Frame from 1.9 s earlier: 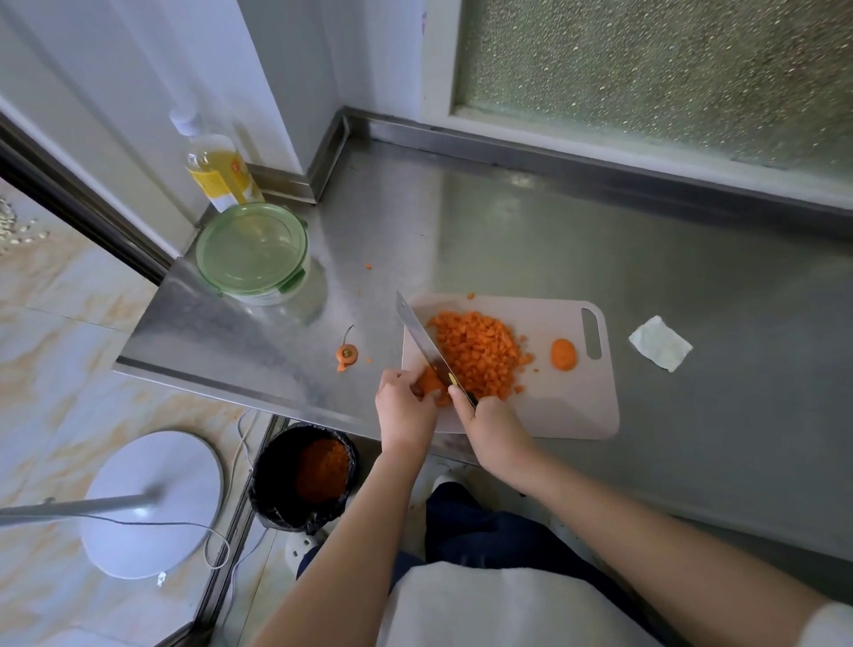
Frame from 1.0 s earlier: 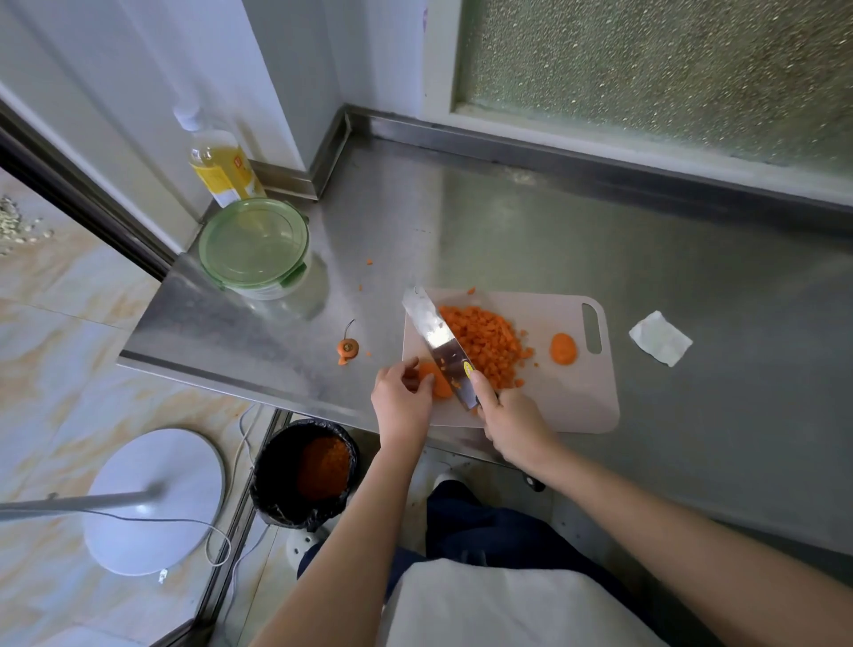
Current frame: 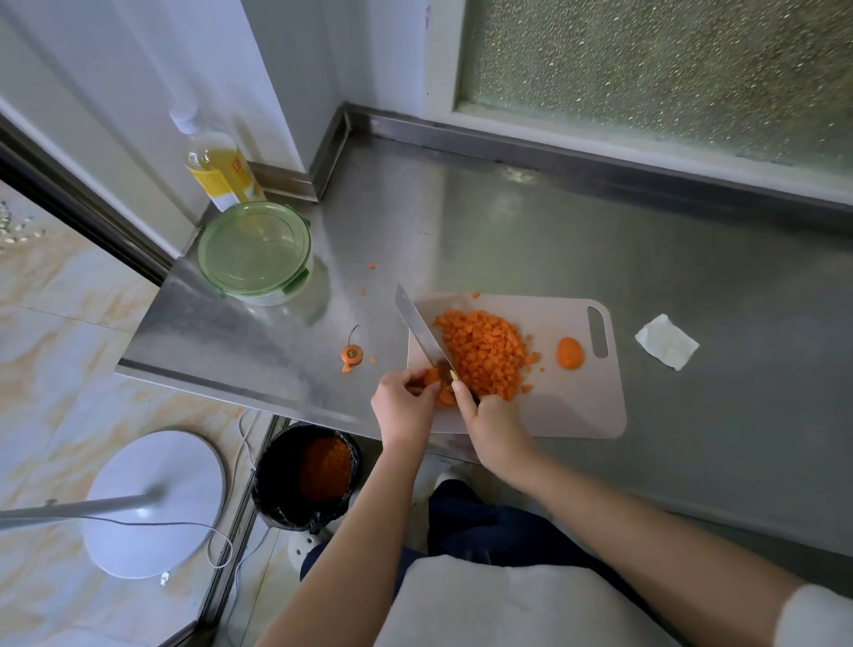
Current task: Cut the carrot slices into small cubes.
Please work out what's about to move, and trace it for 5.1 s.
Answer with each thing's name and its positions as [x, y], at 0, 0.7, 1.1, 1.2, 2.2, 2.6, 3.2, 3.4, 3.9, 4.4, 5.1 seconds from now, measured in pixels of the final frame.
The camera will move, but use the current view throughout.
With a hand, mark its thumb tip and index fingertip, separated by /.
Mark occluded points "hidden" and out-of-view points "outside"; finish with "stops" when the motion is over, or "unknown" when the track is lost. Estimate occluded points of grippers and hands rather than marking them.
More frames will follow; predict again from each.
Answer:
kitchen cleaver with black handle: [432, 345] [446, 347] [441, 360] [439, 358] [439, 349] [433, 358] [419, 354] [424, 355] [520, 303] [624, 295] [606, 301]
stack of carrot slices: [437, 384] [439, 388] [437, 391] [438, 392] [438, 393] [434, 398] [434, 394] [435, 395] [454, 382] stops
left hand: [434, 381]/[431, 371] [432, 380]/[421, 367] [428, 381]/[429, 374] [428, 381]/[431, 376] [422, 376]/[421, 370] [423, 382]/[428, 377] [421, 383]/[424, 373] [423, 381]/[424, 372] [428, 373]/[433, 364] [555, 346]/[566, 319] [545, 356]/[555, 348]
right hand: [454, 380]/[472, 433] [470, 371]/[497, 425] [467, 382]/[489, 432] [467, 384]/[485, 427] [462, 376]/[487, 433] [457, 383]/[478, 439] [437, 389]/[453, 438] [446, 383]/[461, 433] [536, 340]/[548, 396] [634, 325]/[608, 373] [618, 341]/[619, 398]

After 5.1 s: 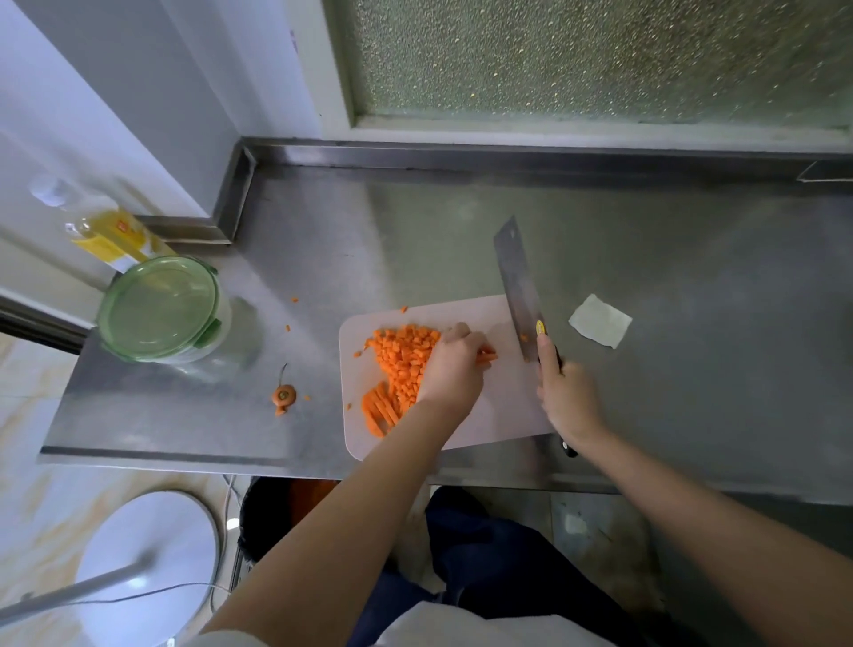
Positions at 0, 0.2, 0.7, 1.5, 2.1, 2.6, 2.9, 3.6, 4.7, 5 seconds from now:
kitchen cleaver with black handle: [522, 296] [482, 318] [348, 394] [357, 387] [354, 384] [352, 395] [342, 393] [346, 391] [337, 390] [338, 393]
round carrot slice: [485, 355] [394, 360] [308, 418] [363, 427] stops
left hand: [478, 361]/[487, 350] [409, 357]/[407, 354] [315, 409]/[312, 403] [348, 420]/[353, 415] stops
right hand: [542, 334]/[551, 392] [502, 358]/[512, 416] [370, 416]/[389, 467] [380, 412]/[406, 465] [381, 407]/[404, 459] [379, 417]/[407, 467] [368, 423]/[396, 470] [373, 414]/[403, 465] [371, 417]/[403, 462] [368, 421]/[398, 467]

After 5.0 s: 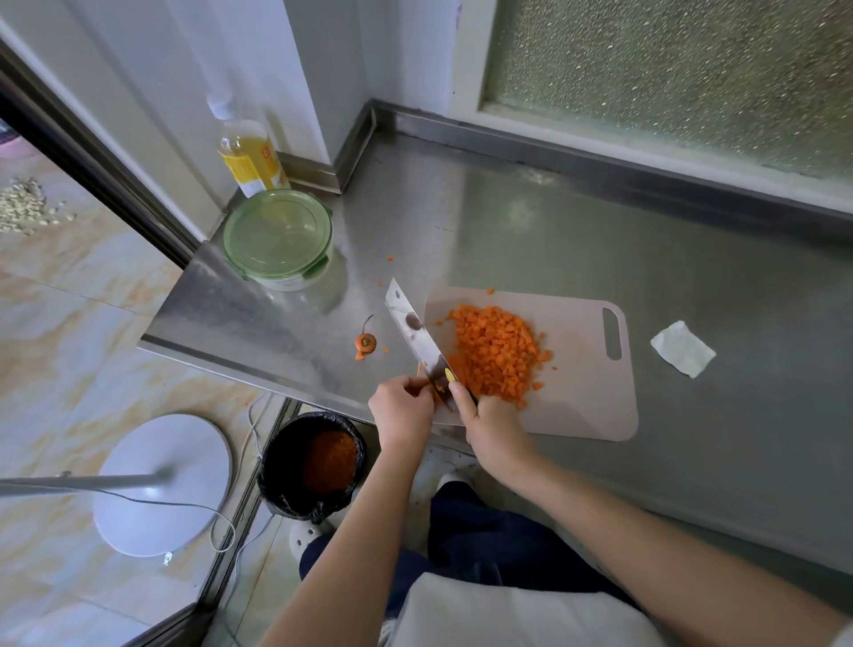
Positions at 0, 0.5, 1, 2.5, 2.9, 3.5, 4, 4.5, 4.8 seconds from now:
kitchen cleaver with black handle: [426, 350] [421, 351] [445, 326] [484, 311] [465, 324] [454, 336] [436, 331] [462, 323] [461, 345]
left hand: [425, 383]/[429, 378] [421, 382]/[425, 391] [440, 371]/[427, 367] [467, 371]/[455, 347] [459, 377]/[437, 348] [454, 379]/[450, 365] [451, 375]/[453, 360] [454, 382]/[441, 349] [437, 372]/[439, 354]
right hand: [449, 383]/[467, 432] [441, 384]/[462, 431] [470, 356]/[490, 416] [510, 344]/[525, 395] [494, 350]/[515, 402] [484, 363]/[511, 412] [460, 370]/[476, 411] [489, 353]/[501, 403] [489, 371]/[507, 424]

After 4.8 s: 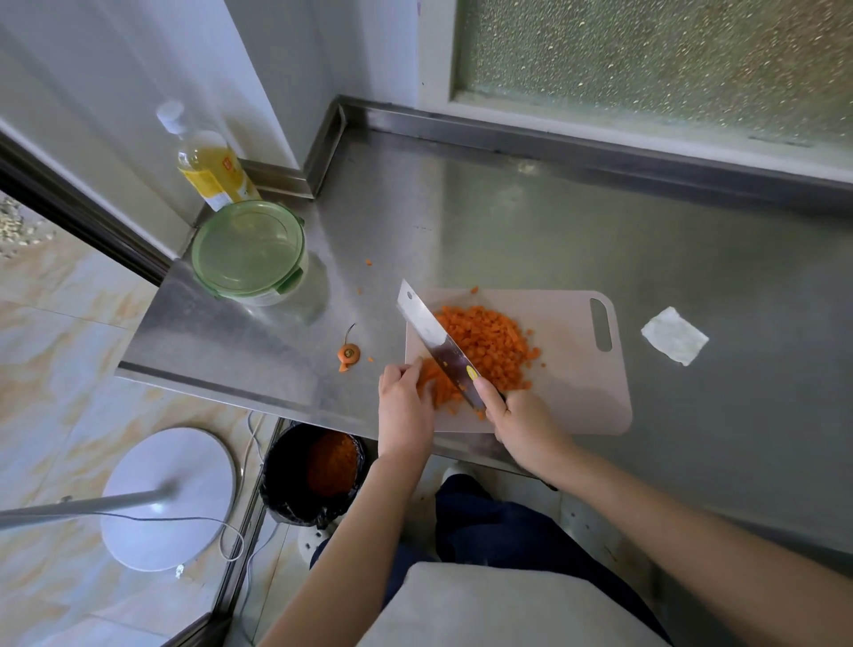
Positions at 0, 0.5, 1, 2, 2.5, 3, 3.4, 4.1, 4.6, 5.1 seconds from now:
kitchen cleaver with black handle: [445, 351] [437, 352] [430, 339] [457, 356] [441, 357] [435, 349] [457, 343] [435, 362] [426, 361] [435, 344]
stack of carrot slices: [439, 382] [439, 387] [439, 387] [445, 384] [445, 383] [445, 382] [448, 386] [446, 397] [444, 400] [445, 392]
left hand: [424, 379]/[425, 360] [419, 377]/[428, 372] [420, 377]/[432, 374] [447, 384]/[444, 373] unknown
right hand: [475, 377]/[497, 429] [465, 380]/[493, 429] [454, 367]/[477, 419] [484, 373]/[514, 428] [477, 389]/[488, 420] [473, 375]/[477, 407] [482, 363]/[506, 414] [493, 414]/[489, 380] [454, 384]/[488, 431] [466, 365]/[498, 416]

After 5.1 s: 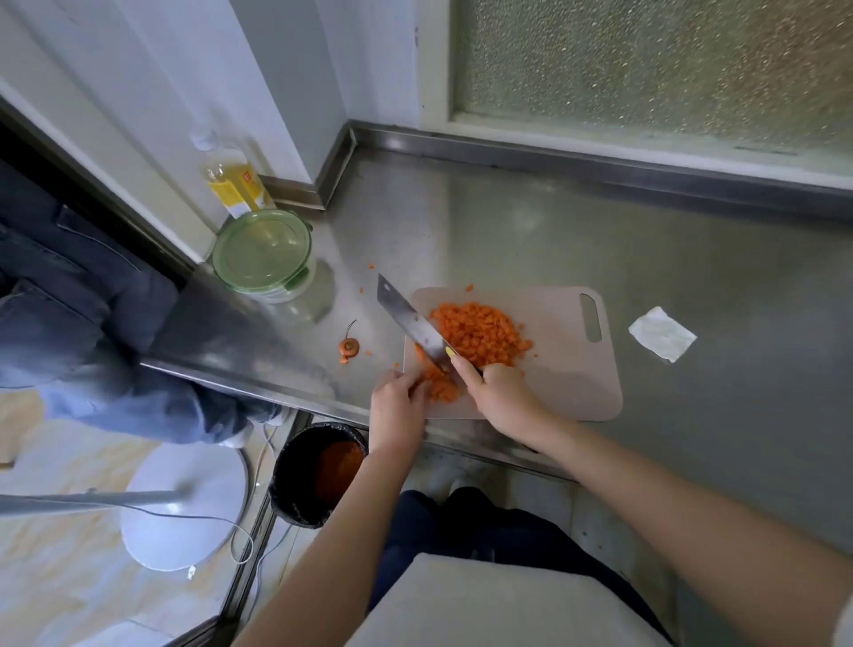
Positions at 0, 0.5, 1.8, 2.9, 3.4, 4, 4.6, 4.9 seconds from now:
kitchen cleaver with black handle: [424, 334] [424, 358] [414, 338] [404, 356] [422, 336] [429, 343] [419, 335] [478, 284]
left hand: [424, 383]/[428, 376] [420, 392]/[425, 386] [424, 391]/[424, 380] [416, 393]/[430, 383] [431, 381]/[436, 385] [433, 382]/[439, 378] [433, 378]/[441, 373] [445, 351]/[445, 333]
right hand: [453, 354]/[482, 402] [456, 375]/[491, 422] [447, 360]/[477, 404] [434, 382]/[467, 420] [453, 355]/[481, 397] [459, 360]/[487, 409] [445, 357]/[471, 401] [505, 319]/[519, 369]

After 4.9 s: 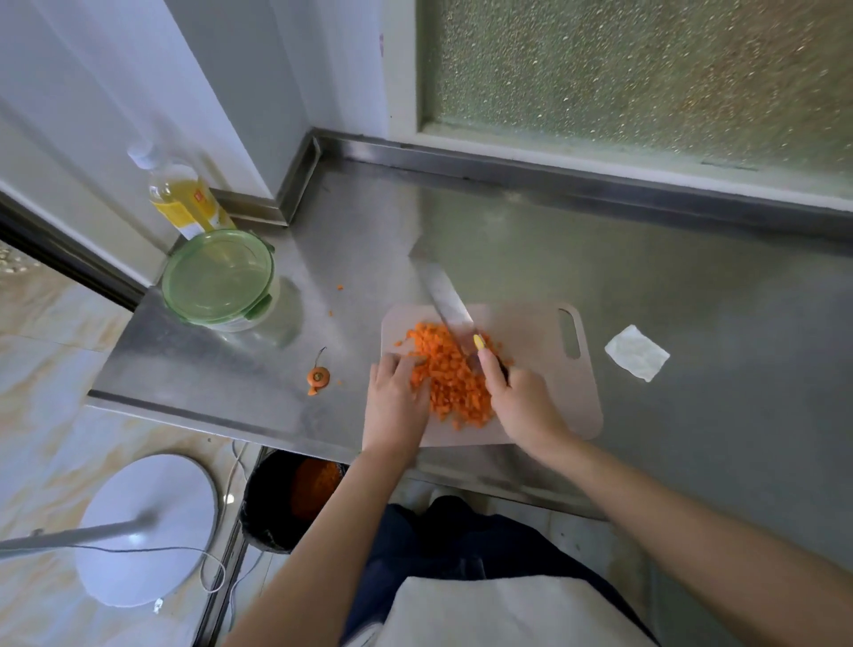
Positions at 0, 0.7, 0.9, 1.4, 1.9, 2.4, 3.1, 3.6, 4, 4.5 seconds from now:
kitchen cleaver with black handle: [453, 312] [519, 296] [521, 302] [494, 319] [394, 382] [417, 362] [390, 371] [405, 373] [394, 382] [447, 324]
left hand: [420, 380]/[420, 360] [468, 336]/[497, 325] [475, 334]/[485, 325] [416, 326]/[430, 316] [361, 373]/[369, 372] [401, 407]/[403, 408] [396, 411]/[402, 412] [395, 414]/[400, 416] [394, 414]/[399, 419] [480, 395]/[461, 345]
right hand: [482, 349]/[498, 401] [542, 329]/[552, 383] [544, 336]/[555, 389] [519, 355]/[531, 409] [417, 398]/[438, 450] [442, 391]/[456, 443] [415, 393]/[441, 440] [435, 397]/[460, 447] [421, 405]/[448, 452] [485, 352]/[450, 397]

